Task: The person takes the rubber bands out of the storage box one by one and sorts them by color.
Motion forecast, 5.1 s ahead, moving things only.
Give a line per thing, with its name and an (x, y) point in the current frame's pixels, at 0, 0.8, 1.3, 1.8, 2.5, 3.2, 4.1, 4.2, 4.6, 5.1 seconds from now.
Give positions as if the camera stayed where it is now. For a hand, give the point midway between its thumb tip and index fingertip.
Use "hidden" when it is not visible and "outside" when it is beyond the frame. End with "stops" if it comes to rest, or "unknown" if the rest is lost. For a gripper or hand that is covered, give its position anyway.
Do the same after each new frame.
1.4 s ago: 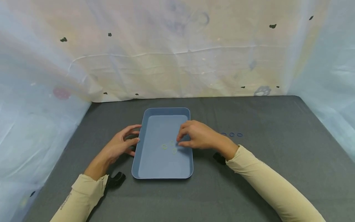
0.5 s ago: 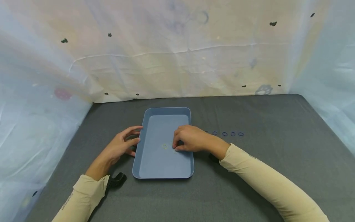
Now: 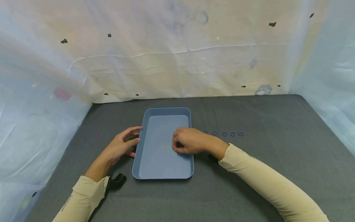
yellow rubber band: (175, 152) (175, 152) (183, 140) (197, 141) (206, 135) (211, 136) (215, 138) stops
right hand: (174, 151) (173, 149) (183, 137) (197, 141) (206, 134) (212, 135) stops

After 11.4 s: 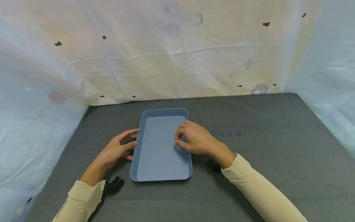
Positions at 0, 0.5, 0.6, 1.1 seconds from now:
yellow rubber band: (176, 145) (184, 148) (186, 148) (191, 146)
right hand: (175, 143) (183, 146) (184, 147) (189, 146)

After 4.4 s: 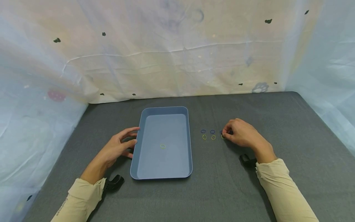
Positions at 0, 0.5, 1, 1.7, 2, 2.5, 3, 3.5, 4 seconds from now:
right hand: (222, 136) (222, 136) (223, 133) (220, 129) (217, 129) (211, 132) (208, 133) (204, 135) (197, 138)

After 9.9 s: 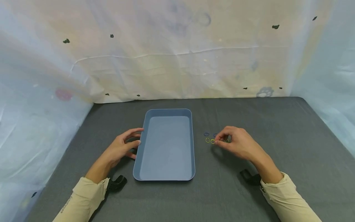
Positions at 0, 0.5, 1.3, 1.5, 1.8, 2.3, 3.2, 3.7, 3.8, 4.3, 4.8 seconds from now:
yellow rubber band: (213, 141) (217, 139) (227, 137) (229, 137) (232, 136) (235, 141) stops
right hand: (213, 143) (218, 141) (228, 139) (231, 139) (233, 138) (236, 143) (236, 142) (235, 142) (235, 143) (234, 141) (232, 137)

